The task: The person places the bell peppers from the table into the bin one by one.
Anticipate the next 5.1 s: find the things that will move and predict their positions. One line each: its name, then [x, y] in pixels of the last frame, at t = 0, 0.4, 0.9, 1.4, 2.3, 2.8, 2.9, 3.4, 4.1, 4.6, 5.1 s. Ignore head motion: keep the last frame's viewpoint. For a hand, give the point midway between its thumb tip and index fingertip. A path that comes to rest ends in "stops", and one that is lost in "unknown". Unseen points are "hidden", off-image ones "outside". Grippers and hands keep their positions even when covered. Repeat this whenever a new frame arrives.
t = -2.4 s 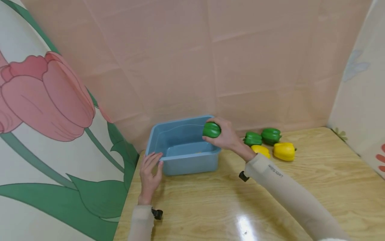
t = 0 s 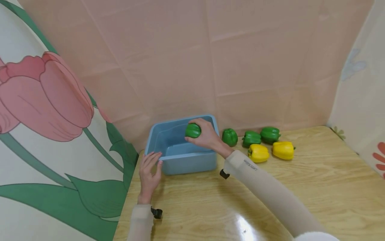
green bell pepper: [194, 131] [191, 132] [188, 134] [202, 150] stops
right hand: [193, 131] [190, 133] [189, 132] [188, 131] [190, 132] [193, 133] [194, 133] [196, 133] [201, 133] [208, 132] [213, 132]

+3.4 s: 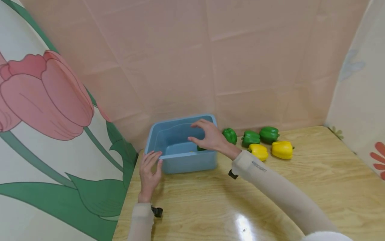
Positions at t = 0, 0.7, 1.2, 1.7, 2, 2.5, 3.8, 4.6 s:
right hand: [196, 133] [201, 132] [208, 132] [213, 131] [217, 132] [222, 133] [232, 135] [239, 139]

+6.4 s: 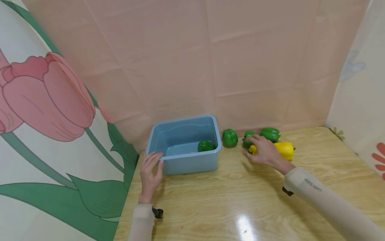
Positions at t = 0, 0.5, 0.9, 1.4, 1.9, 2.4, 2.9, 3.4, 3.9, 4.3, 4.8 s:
yellow bell pepper: [257, 153] [257, 153] [257, 153] [257, 154] [256, 154] [255, 154] [255, 153] [254, 150] [251, 147] [249, 146] [247, 143]
right hand: [252, 147] [255, 150] [256, 151] [256, 154] [256, 154] [256, 154] [255, 154] [254, 151] [252, 147] [250, 147] [248, 144]

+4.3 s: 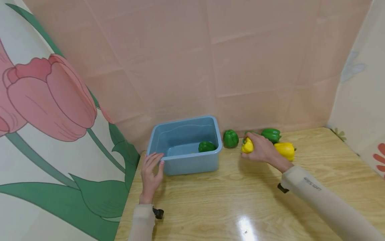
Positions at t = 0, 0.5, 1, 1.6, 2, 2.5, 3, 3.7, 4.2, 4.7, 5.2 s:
yellow bell pepper: [249, 146] [247, 143] [244, 142] [241, 139] [239, 137] [237, 136] [235, 132] [228, 128] [224, 127] [220, 126] [217, 125]
right hand: [251, 147] [248, 145] [245, 143] [243, 140] [241, 138] [239, 137] [236, 133] [229, 130] [224, 128] [221, 128] [217, 127]

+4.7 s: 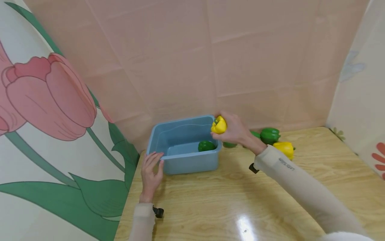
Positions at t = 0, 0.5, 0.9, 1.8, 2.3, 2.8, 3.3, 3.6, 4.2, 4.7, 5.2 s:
yellow bell pepper: [220, 125] [216, 125] [214, 124] [206, 127] [204, 127] [201, 128] [196, 130] [195, 131] [193, 131] [187, 153] [187, 153]
right hand: [221, 127] [217, 126] [216, 125] [208, 128] [205, 128] [202, 129] [197, 130] [196, 131] [194, 132] [194, 130] [196, 129]

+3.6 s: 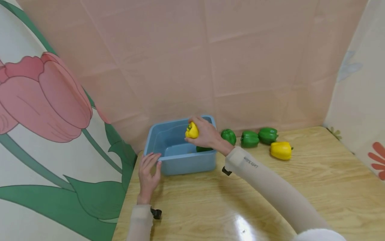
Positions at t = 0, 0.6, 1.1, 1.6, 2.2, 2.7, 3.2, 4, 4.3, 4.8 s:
yellow bell pepper: [192, 131] [191, 131] [185, 154] stops
right hand: [194, 131] [192, 132] [192, 130] [194, 130] [197, 131] [201, 132] [204, 132] [211, 131] [215, 131] [221, 130]

